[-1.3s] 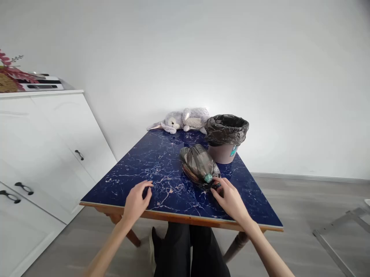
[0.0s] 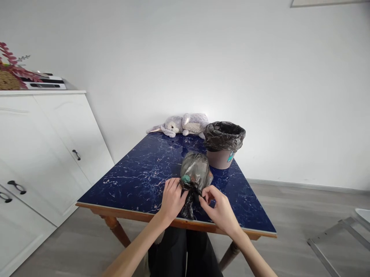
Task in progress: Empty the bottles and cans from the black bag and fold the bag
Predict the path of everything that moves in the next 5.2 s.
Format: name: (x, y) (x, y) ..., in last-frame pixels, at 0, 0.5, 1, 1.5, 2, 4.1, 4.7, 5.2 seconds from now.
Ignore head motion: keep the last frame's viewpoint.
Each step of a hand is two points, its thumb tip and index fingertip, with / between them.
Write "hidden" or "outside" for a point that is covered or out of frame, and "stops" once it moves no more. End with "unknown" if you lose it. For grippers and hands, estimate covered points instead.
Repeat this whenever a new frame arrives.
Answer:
black plastic bag: (195, 175) (195, 178) (195, 180) (192, 184) (192, 191) (159, 214) (181, 190) (181, 191)
clear plastic bottle with teal cap: hidden hidden hidden hidden hidden hidden (114, 183) (123, 166)
left hand: (185, 187)/(188, 185) (174, 185)/(176, 179) (191, 199)/(185, 200) (169, 191)/(174, 188) (176, 193)/(179, 191) unknown
right hand: (202, 196)/(205, 201) (211, 200)/(213, 203) (198, 205)/(196, 204) (210, 213)/(210, 215) (199, 227)/(196, 222) (181, 223)/(173, 205) (193, 189)/(191, 184) (195, 190)/(193, 184)

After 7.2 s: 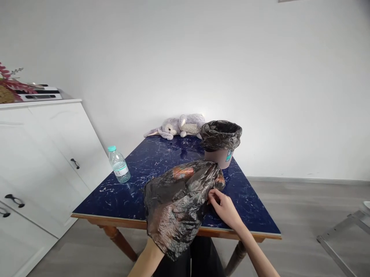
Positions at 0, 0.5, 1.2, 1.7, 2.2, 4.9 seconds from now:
clear plastic bottle with teal cap: hidden (124, 212) (117, 178) (108, 184) (102, 180) (106, 174)
orange soda can: (183, 172) (183, 172) (183, 172) (183, 172) (183, 172) (152, 196)
left hand: (185, 213)/(184, 202) (111, 221)/(91, 220) (116, 169)/(103, 163) (114, 168)/(98, 162) (114, 176)/(97, 176) (153, 203)/(155, 188)

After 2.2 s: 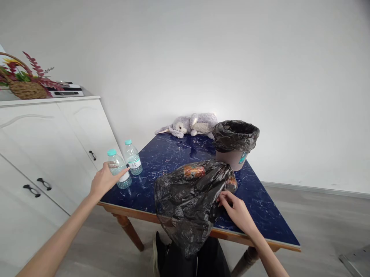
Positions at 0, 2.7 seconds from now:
orange soda can: (194, 171) (165, 190)
left hand: (129, 168)/(114, 166) (165, 197)/(167, 182)

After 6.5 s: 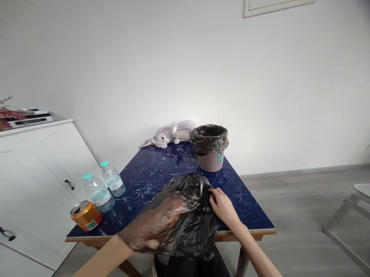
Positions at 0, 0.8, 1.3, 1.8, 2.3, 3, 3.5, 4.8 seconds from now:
black plastic bag: (180, 217) (195, 203) (194, 205) (195, 203) (193, 204) (189, 211) (186, 207) (186, 204)
orange soda can: (172, 209) (129, 196) (128, 186) (135, 182) (131, 182) (128, 179) stops
left hand: (172, 243)/(181, 208) (128, 188)/(128, 185) (135, 177)/(130, 176) (145, 170)/(138, 170) (141, 180)/(135, 173) (185, 243)/(188, 223) (170, 231)/(174, 220) (150, 207)/(157, 205)
right hand: (212, 195)/(207, 191) (226, 195)/(223, 191) (225, 196)/(224, 192) (225, 196)/(223, 192) (224, 195)/(222, 191) (220, 196)/(217, 185) (213, 193)/(210, 184) (226, 217)/(223, 214)

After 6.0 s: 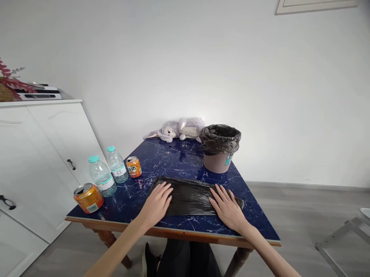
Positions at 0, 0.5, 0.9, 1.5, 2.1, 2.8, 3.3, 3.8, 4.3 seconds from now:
black plastic bag: (191, 198) (191, 203) (195, 211) (221, 198) (213, 206) (210, 210) (211, 203) (224, 192) (227, 193)
left hand: (171, 199)/(175, 188) (151, 228)/(160, 219) (161, 237)/(174, 234) (206, 222)/(213, 203) (199, 239)/(205, 218) (200, 205)/(209, 194) (202, 218)/(210, 202) (162, 194)/(164, 184) (159, 199)/(161, 191)
right hand: (211, 201)/(210, 188) (194, 226)/(192, 203) (172, 224)/(168, 207) (233, 196)/(233, 190) (216, 236)/(208, 227) (221, 202)/(220, 198) (204, 213)/(203, 197) (221, 197)/(222, 187) (190, 207)/(188, 213)

